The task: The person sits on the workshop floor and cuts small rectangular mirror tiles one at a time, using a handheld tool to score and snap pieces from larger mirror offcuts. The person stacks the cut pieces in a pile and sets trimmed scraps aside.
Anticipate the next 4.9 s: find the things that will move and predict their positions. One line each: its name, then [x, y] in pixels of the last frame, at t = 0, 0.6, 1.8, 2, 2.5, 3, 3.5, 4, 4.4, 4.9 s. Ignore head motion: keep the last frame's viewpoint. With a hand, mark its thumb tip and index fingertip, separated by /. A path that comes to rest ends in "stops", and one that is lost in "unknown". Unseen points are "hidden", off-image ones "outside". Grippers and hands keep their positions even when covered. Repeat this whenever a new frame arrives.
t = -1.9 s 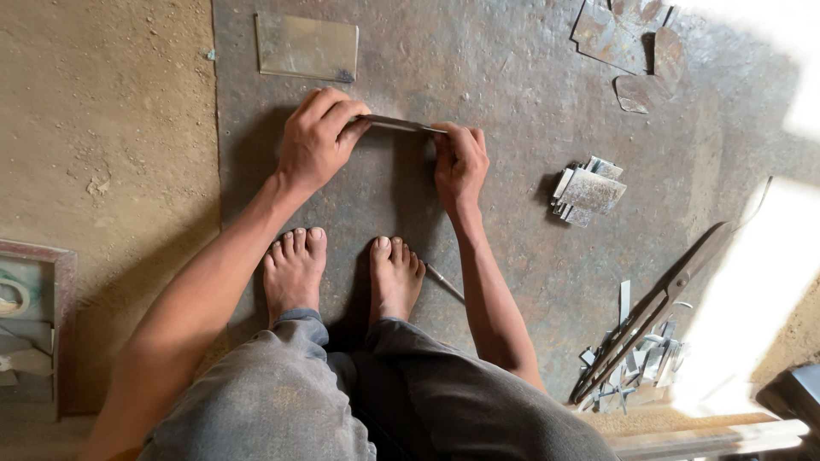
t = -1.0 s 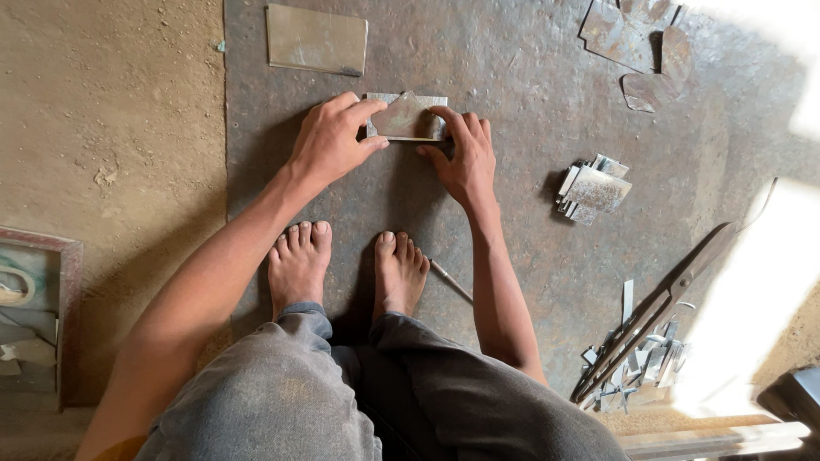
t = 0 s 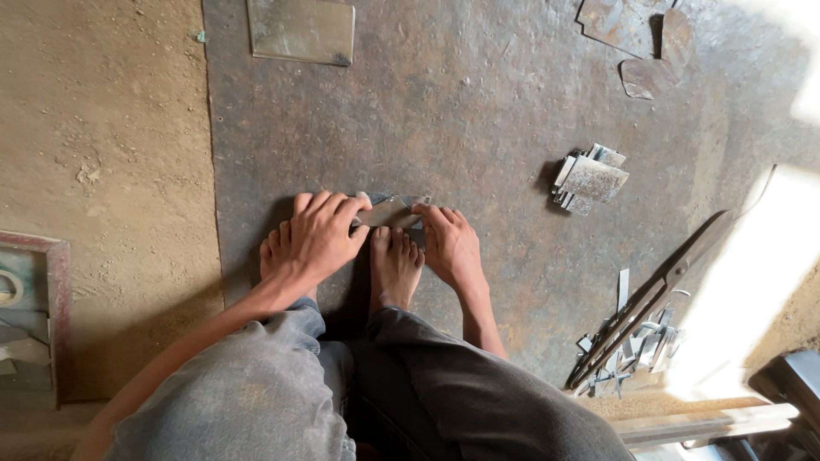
thin pointed metal scriber: [448, 276] [449, 278] [457, 223] [458, 220] [453, 230] [446, 283] [462, 210] [385, 184] [353, 211] [389, 180]
rectangular shiny plate: [392, 209] [392, 205] [392, 202] [393, 205] [387, 207] [388, 209] [389, 205] [402, 213] [415, 220] [405, 221]
left hand: [366, 223]/[365, 204] [401, 247]/[398, 221] [408, 251]/[413, 220] [401, 249]/[393, 225] [396, 252]/[397, 226] [394, 250]/[400, 221] [406, 254]/[405, 233] [402, 253]/[402, 237] [406, 262]/[402, 255] [402, 259]/[410, 232]
right hand: [428, 223]/[419, 210] [450, 285]/[457, 286] [441, 213]/[440, 206] [440, 209]/[438, 206] [430, 220]/[437, 215] [428, 256]/[435, 256] [426, 215]/[428, 206] [381, 213]/[379, 209] [375, 224]/[369, 224] [388, 196]/[394, 199]

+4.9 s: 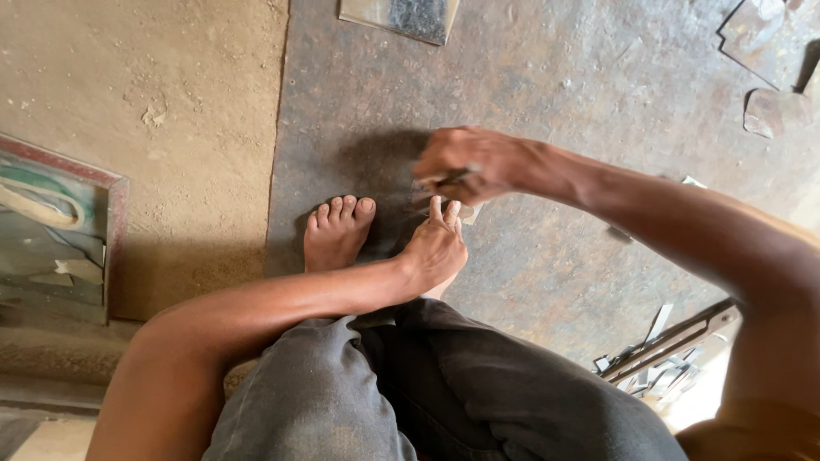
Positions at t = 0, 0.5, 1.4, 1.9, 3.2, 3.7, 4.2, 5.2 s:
thin pointed metal scriber: [450, 177] [462, 205] [482, 252] stops
rectangular shiny plate: [448, 205] [459, 203] [358, 80] [361, 76] [386, 104] [394, 125] [401, 128] [390, 107]
rectangular shiny plate: [397, 17] [397, 17] outside [388, 29] [409, 115] [411, 123] [416, 122] hidden
left hand: [437, 243]/[451, 218] [429, 241]/[435, 225] [379, 71]/[347, 53] [378, 75]/[363, 38] [403, 134]/[388, 37] [411, 138]/[377, 27] [409, 139]/[378, 29] [407, 132]/[378, 17]
right hand: [440, 182]/[445, 188] [490, 219]/[483, 197] outside [430, 54]/[442, 48] [416, 170]/[427, 129] [411, 179]/[427, 128] [421, 167]/[435, 128] [409, 189]/[421, 147]

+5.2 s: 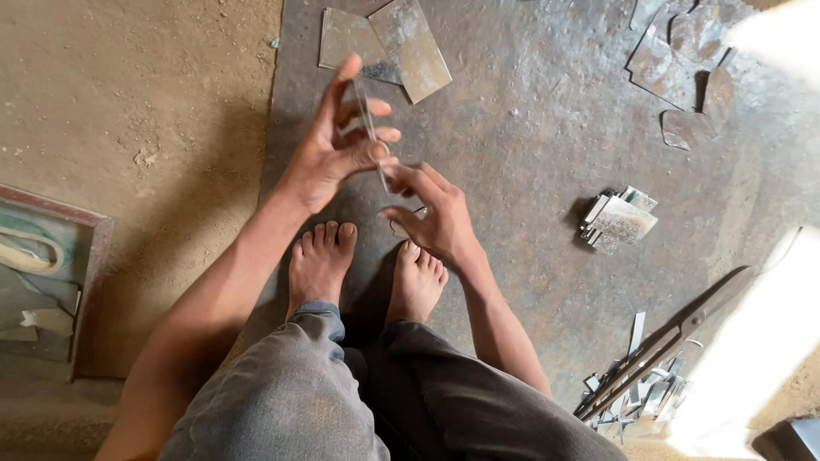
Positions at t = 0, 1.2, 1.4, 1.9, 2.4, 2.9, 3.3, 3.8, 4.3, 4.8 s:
shaped rusty metal template: [404, 223] [404, 223] [414, 222] [412, 228] [420, 231] [379, 151] [400, 153] [425, 156] stops
rectangular shiny plate: [369, 131] [620, 223] [614, 220] [626, 215] stops
rectangular shiny plate: [410, 49] [410, 49] [410, 49] [410, 49] [410, 49] [398, 70] [398, 152] [429, 151] stops
left hand: [384, 158]/[352, 67] [381, 223]/[381, 202] [380, 232]/[380, 211] [381, 233]/[382, 217] [388, 228]/[390, 216] [357, 151]/[359, 146] [378, 133]/[367, 113] [402, 170]/[401, 125] [397, 175]/[403, 142] [394, 165]/[399, 138]
right hand: [389, 214]/[397, 174] [597, 254]/[590, 254] [595, 252]/[595, 248] [574, 210]/[665, 218] [570, 199]/[667, 196] [419, 85]/[451, 63] [445, 155]/[442, 147] [458, 165]/[470, 142] [441, 184]/[455, 157] [439, 181]/[451, 157]

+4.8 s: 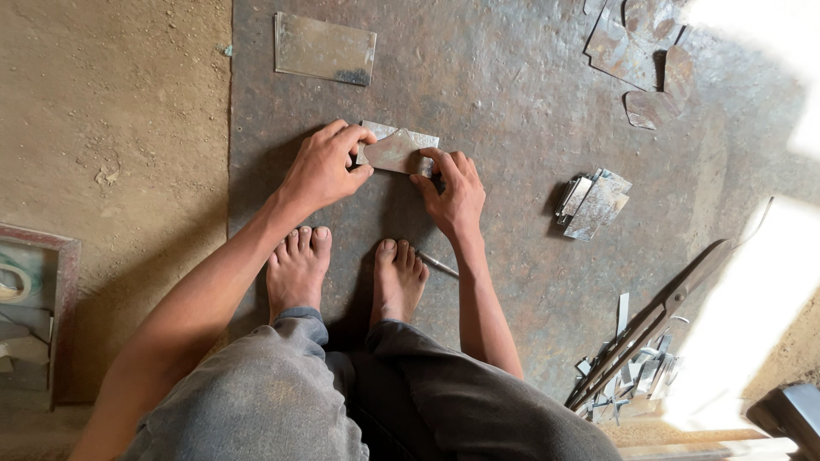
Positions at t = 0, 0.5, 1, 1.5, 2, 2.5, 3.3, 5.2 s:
shaped rusty metal template: [398, 152] [405, 232] [397, 230] [396, 230] [399, 229] [399, 231] [398, 233] hidden
thin pointed metal scriber: [442, 268] [450, 267] [521, 280] [453, 296] [462, 294] [465, 252] [459, 292] [374, 162]
rectangular shiny plate: [400, 149] [408, 228] [405, 226] [402, 226] [403, 226] [403, 226] [403, 228] hidden
left hand: [367, 166]/[370, 138] [375, 242]/[378, 225] [405, 267]/[404, 243] [394, 269]/[404, 237] [395, 269]/[405, 237] [399, 269]/[400, 245] [392, 270]/[404, 240] [370, 212]/[364, 199]
right hand: [414, 179]/[424, 153] [441, 265]/[445, 245] [483, 288]/[484, 288] [431, 278]/[434, 270] [437, 274]/[438, 267] [443, 235]/[439, 232] [441, 269]/[445, 270] [373, 69]/[372, 54]

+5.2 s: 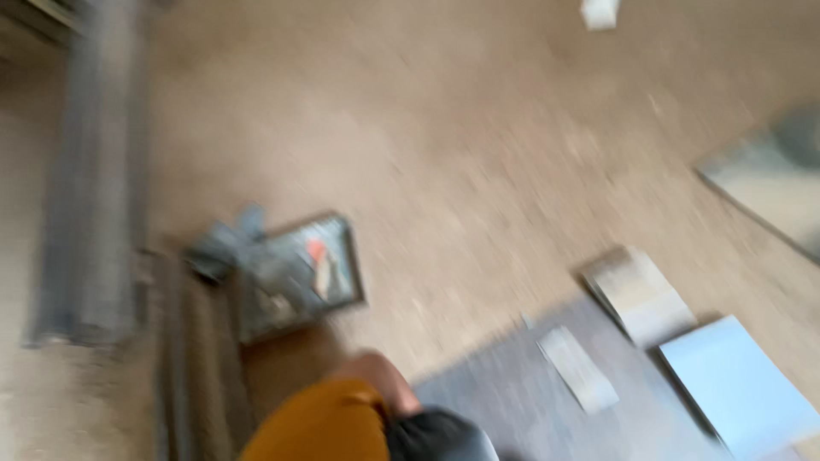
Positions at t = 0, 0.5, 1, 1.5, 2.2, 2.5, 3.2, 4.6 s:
thin pointed metal scriber: [512, 457] outside outside outside outside outside outside outside
rectangular shiny plate: hidden outside outside outside outside outside [489, 369] [489, 381]
left hand: outside outside outside outside outside outside [493, 379]/[486, 369] [503, 392]/[496, 370]
right hand: [566, 407]/[574, 400] outside outside outside outside outside [567, 387]/[591, 382] [533, 415]/[546, 416]

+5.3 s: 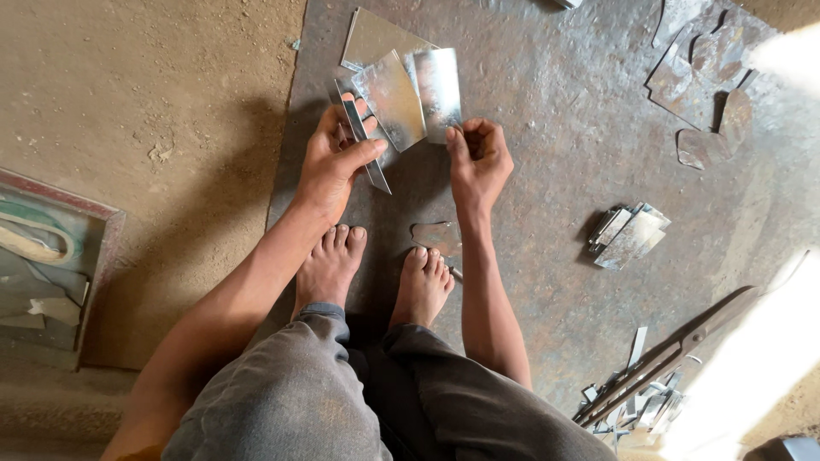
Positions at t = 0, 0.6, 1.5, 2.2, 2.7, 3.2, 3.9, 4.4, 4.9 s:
shaped rusty metal template: [436, 237] [436, 237] [436, 237] [436, 237] [436, 237] [436, 237] [420, 250] hidden hidden
rectangular shiny plate: [360, 138] [348, 147] [371, 147] [435, 170] [489, 221] [627, 236] stops
rectangular shiny plate: [387, 45] [387, 45] [387, 45] [387, 45] [387, 45] [395, 77] [446, 180] [436, 249] [450, 183]
left hand: [377, 148]/[359, 105] [361, 156]/[351, 103] [374, 160]/[333, 86] [391, 155]/[397, 139] [428, 208]/[438, 195] [356, 104]/[371, 70] [407, 172]/[420, 150] [396, 245]/[399, 224] [402, 159]/[418, 138]
right hand: [452, 126]/[463, 125] [426, 117]/[443, 111] [394, 202]/[398, 173] [466, 192]/[470, 187] [528, 224]/[531, 222] [643, 249]/[656, 241] [453, 259]/[449, 247] [454, 262]/[456, 245] [481, 199]/[477, 184]

